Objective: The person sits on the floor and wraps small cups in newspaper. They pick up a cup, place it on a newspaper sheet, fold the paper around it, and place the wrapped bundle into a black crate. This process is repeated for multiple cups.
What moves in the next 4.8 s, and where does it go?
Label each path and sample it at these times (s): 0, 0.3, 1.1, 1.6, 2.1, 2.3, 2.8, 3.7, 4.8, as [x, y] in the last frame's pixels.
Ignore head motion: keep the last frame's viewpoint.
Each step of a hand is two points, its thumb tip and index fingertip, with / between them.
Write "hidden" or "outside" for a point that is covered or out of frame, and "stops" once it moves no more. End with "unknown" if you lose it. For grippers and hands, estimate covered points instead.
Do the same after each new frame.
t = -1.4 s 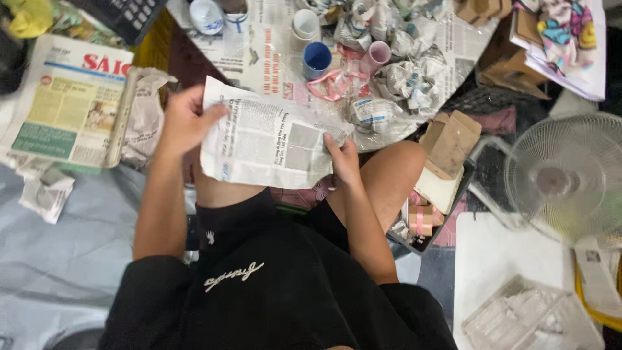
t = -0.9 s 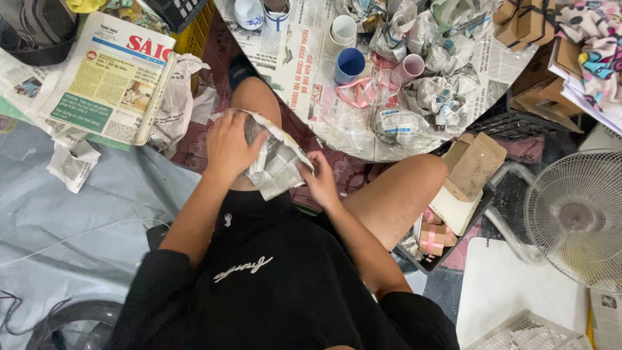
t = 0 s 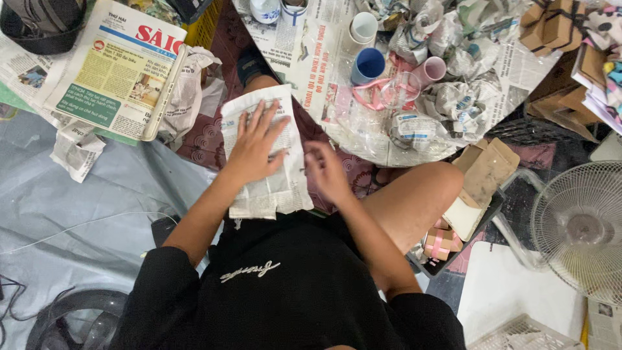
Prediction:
newspaper sheet: [265, 154] [270, 159] [269, 160] [257, 140] [271, 149] [266, 146] [292, 155] [273, 166] [268, 177]
small white cup with blue pattern: [265, 9] [265, 9] [260, 17] [282, 126] [290, 149] [280, 159] [277, 166] hidden hidden
left hand: [283, 152]/[287, 121] [290, 157]/[292, 128] [290, 159]/[294, 130] [283, 128]/[282, 97] [233, 127]/[231, 125] [215, 138]/[214, 140] [274, 188]/[279, 166] [266, 191]/[268, 177] [270, 152]/[282, 146]
right hand: [310, 161]/[308, 147] [300, 84]/[295, 69] [264, 47]/[258, 42] [266, 171]/[271, 147] [278, 183]/[285, 171] [275, 187]/[281, 181] [274, 193]/[281, 184] [282, 185]/[271, 166] [294, 176]/[292, 169]

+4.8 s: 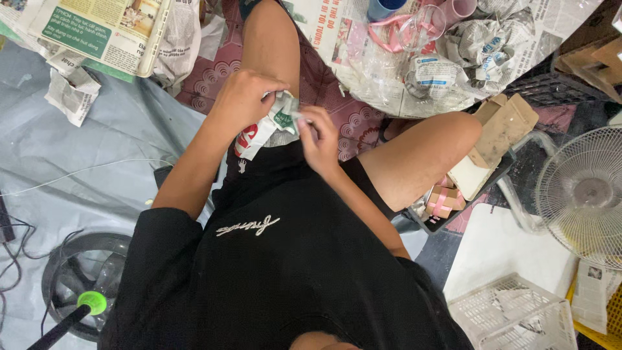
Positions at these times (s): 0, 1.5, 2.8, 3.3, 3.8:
newspaper sheet: [271, 122] [272, 105] [283, 111] [395, 17] outside
left hand: [274, 93]/[287, 87] [263, 125]/[273, 116] [273, 104]/[293, 85] [356, 36]/outside [357, 74]/[379, 57]
right hand: [299, 122]/[297, 114] [279, 128]/[276, 118] [293, 128]/[283, 124] [390, 58]/[395, 45] [419, 23]/[429, 9]

